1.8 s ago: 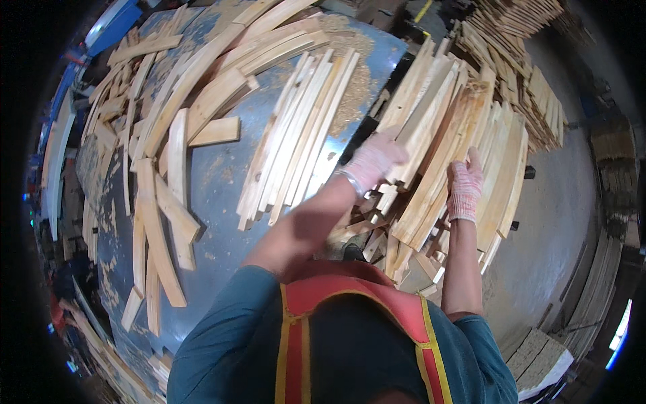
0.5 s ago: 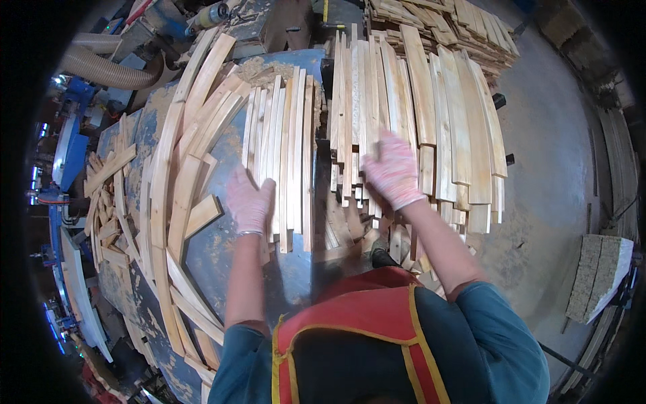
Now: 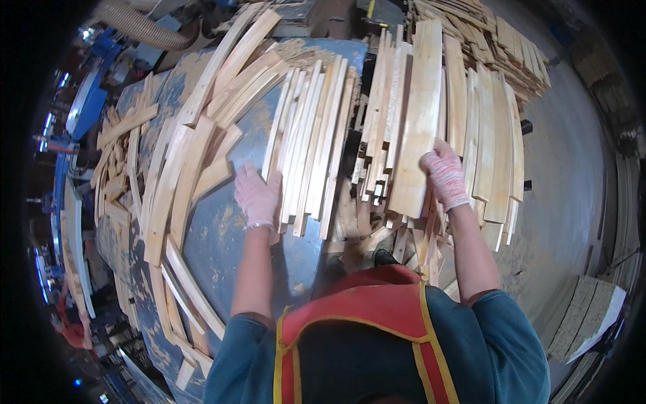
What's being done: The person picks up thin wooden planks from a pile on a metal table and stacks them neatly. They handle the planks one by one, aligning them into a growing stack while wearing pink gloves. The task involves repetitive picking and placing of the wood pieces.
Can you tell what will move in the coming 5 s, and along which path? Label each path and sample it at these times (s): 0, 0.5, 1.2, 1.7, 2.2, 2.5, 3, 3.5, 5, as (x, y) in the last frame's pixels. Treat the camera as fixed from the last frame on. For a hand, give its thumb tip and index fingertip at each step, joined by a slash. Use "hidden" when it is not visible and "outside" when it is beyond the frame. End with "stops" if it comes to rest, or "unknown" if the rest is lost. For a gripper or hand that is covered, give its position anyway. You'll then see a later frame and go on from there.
wide pale wooden plank: (419, 116) (254, 151) (268, 145) stops
light tan wooden plank: (456, 96) (456, 96) (459, 88) (400, 113) (376, 96) (373, 93) (375, 87) (377, 94) (378, 87)
knotty yellowish wooden plank: hidden hidden (483, 115) (486, 125) (484, 136) (409, 110) (385, 89) stops
tan wooden plank: hidden hidden hidden hidden hidden (502, 146) (505, 135) (500, 143) (395, 98)
left hand: (280, 177)/(251, 164) (266, 177)/(263, 168) (339, 175)/(327, 141) (401, 154)/(389, 131) (365, 145)/(354, 122) (367, 128)/(358, 116) (380, 141)/(361, 104) (382, 142)/(363, 105) (401, 142)/(373, 105)
right hand: (423, 157)/(418, 151) (320, 208)/(316, 191) (452, 125)/(458, 106) (449, 155)/(476, 127) (484, 156)/(487, 140) (405, 132)/(418, 113) (488, 141)/(496, 135) (496, 155)/(501, 151) (433, 136)/(451, 123)

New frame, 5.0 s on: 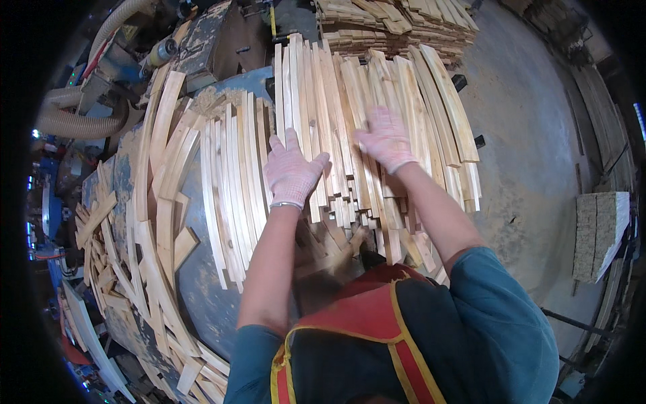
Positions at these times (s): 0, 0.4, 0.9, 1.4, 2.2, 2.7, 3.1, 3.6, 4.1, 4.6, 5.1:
thin pale wooden plank: (432, 116) (435, 119) (332, 112) stops
knotty pale wooden plank: hidden (388, 117) (388, 117) (397, 123) (339, 110) (339, 110) (339, 110) (339, 110) (339, 110) (339, 110) hidden
curved pale wooden plank: (451, 101) (451, 101) (451, 101) (451, 101) (450, 99) (388, 96) (349, 108) (346, 107) (346, 107) (346, 107) hidden
wide tan wooden plank: hidden hidden hidden hidden (439, 105) (439, 105) (439, 105) (438, 102) (436, 91) (259, 135) (224, 171)
left hand: (325, 155)/(287, 129) (327, 155)/(288, 128) (329, 145)/(290, 127) (338, 160)/(301, 130) (346, 160)/(318, 127) (346, 158)/(318, 128) (343, 154)/(317, 127) (341, 157)/(315, 130) (344, 156)/(319, 129) (286, 158)/(270, 148) (239, 202)/(226, 182)
right hand: (356, 134)/(373, 112) (427, 149)/(435, 147) (329, 125)/(338, 124) (389, 130)/(399, 112) (451, 123)/(466, 114) (383, 121)/(386, 113) (350, 136)/(357, 137) (432, 123)/(444, 108) (445, 127)/(441, 117) (353, 141)/(359, 120) (370, 142)/(376, 142)

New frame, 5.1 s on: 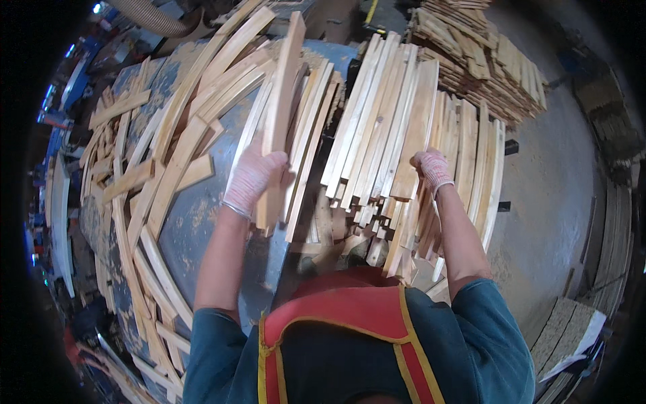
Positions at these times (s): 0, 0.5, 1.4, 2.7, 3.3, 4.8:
wide tan wooden plank: (280, 121) (353, 97) (356, 95) (358, 86) (355, 83) (346, 86)
wide light wooden plank: (416, 129) (400, 106) (369, 95) (367, 97) (366, 95) (357, 103)
curved light wooden plank: hidden hidden hidden (487, 178) (472, 178) (404, 117)
left hand: (281, 156)/(274, 132) (360, 120)/(341, 98) (361, 130)/(336, 92) (376, 145)/(356, 96) (372, 145)/(353, 96) (347, 137)/(306, 107)
right hand: (415, 162)/(419, 164) (399, 140)/(402, 137) (488, 191)/(500, 184) (411, 134)/(422, 119) (460, 197)/(476, 190) (410, 160)/(416, 147)

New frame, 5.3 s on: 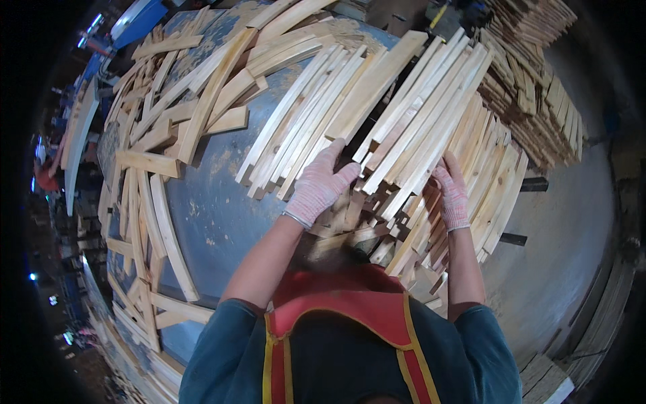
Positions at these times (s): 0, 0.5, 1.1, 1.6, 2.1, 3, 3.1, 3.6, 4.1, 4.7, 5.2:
long curved wooden plank: hidden hidden (135, 331) (135, 331) (135, 331) (133, 328) (133, 332) (167, 359) (180, 367) (182, 368) (180, 375)
left hand: (355, 170)/(335, 144) (247, 274)/(228, 254) (234, 338)/(218, 332) (237, 379)/(232, 388) (218, 398)/(218, 389) outside (199, 401)/(203, 403) outside outside outside outside
right hand: (439, 167)/(442, 149) (453, 184)/(465, 166) (238, 304)/(228, 283) (215, 337)/(206, 327) (194, 371)/(191, 350) (150, 328)/(149, 322) (146, 330)/(146, 325) (196, 372)/(188, 361) (187, 371)/(184, 356) (190, 373)/(184, 358) (186, 381)/(183, 365)

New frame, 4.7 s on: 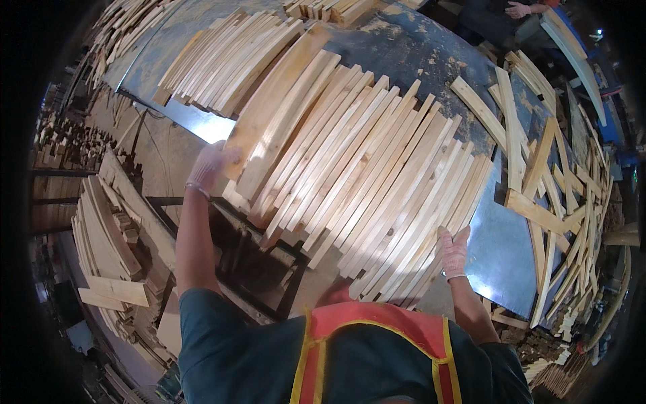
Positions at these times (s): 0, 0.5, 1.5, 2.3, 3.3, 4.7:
orange-stained wooden plank: (275, 98) (305, 111) (459, 178) (459, 178) hidden hidden
golden wooden plank: (541, 160) (541, 160) (520, 208) (469, 221) (470, 235) hidden
straight golden wooden plank: hidden hidden hidden (541, 185) (500, 219) (478, 250)
curved tan wooden plank: hidden hidden (555, 276) (555, 276) (546, 255) (549, 270)
left hand: (239, 152)/(237, 155) (248, 185)/(244, 170) (478, 264)/(470, 238) (430, 257)/(431, 229) (483, 272)/(478, 242) (500, 285)/(495, 257)
right hand: (440, 229)/(467, 224) (433, 225)/(457, 221) (478, 266)/(473, 251) (527, 218)/(529, 203) (524, 263)/(539, 242) (518, 272)/(507, 261)

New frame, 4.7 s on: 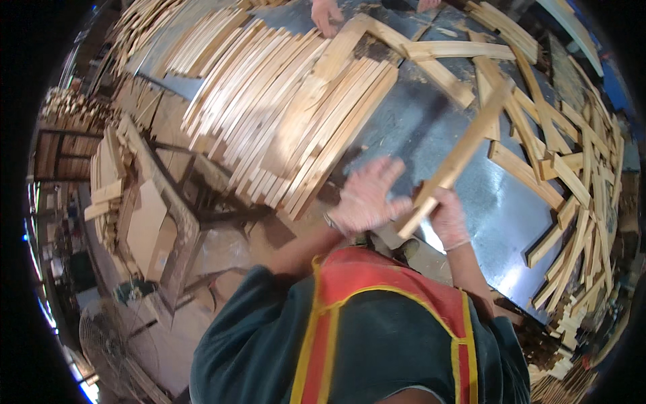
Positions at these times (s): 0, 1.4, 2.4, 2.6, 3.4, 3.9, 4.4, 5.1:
broad golden wooden plank: hidden (457, 191) (572, 231) (581, 257) hidden hidden hidden hidden
flat tan wooden plank: hidden hidden (593, 307) (593, 307) (595, 304) (577, 297) (584, 273) (476, 205)
flat pale wooden plank: hidden hidden hidden hidden hidden (596, 255) (567, 244) (516, 220)
left hand: (400, 199)/(388, 161) (457, 194)/(458, 181) (536, 284)/(535, 267) (556, 290)/(560, 274) (575, 301)/(580, 293) (558, 301)/(558, 280) (558, 286)/(556, 270) (442, 209)/(463, 207)
right hand: (437, 189)/(427, 180) (468, 246)/(478, 223) (534, 295)/(538, 279) (570, 298)/(576, 295) (583, 335)/(580, 334) (546, 315)/(545, 298) (550, 287)/(562, 281) (496, 250)/(488, 236)

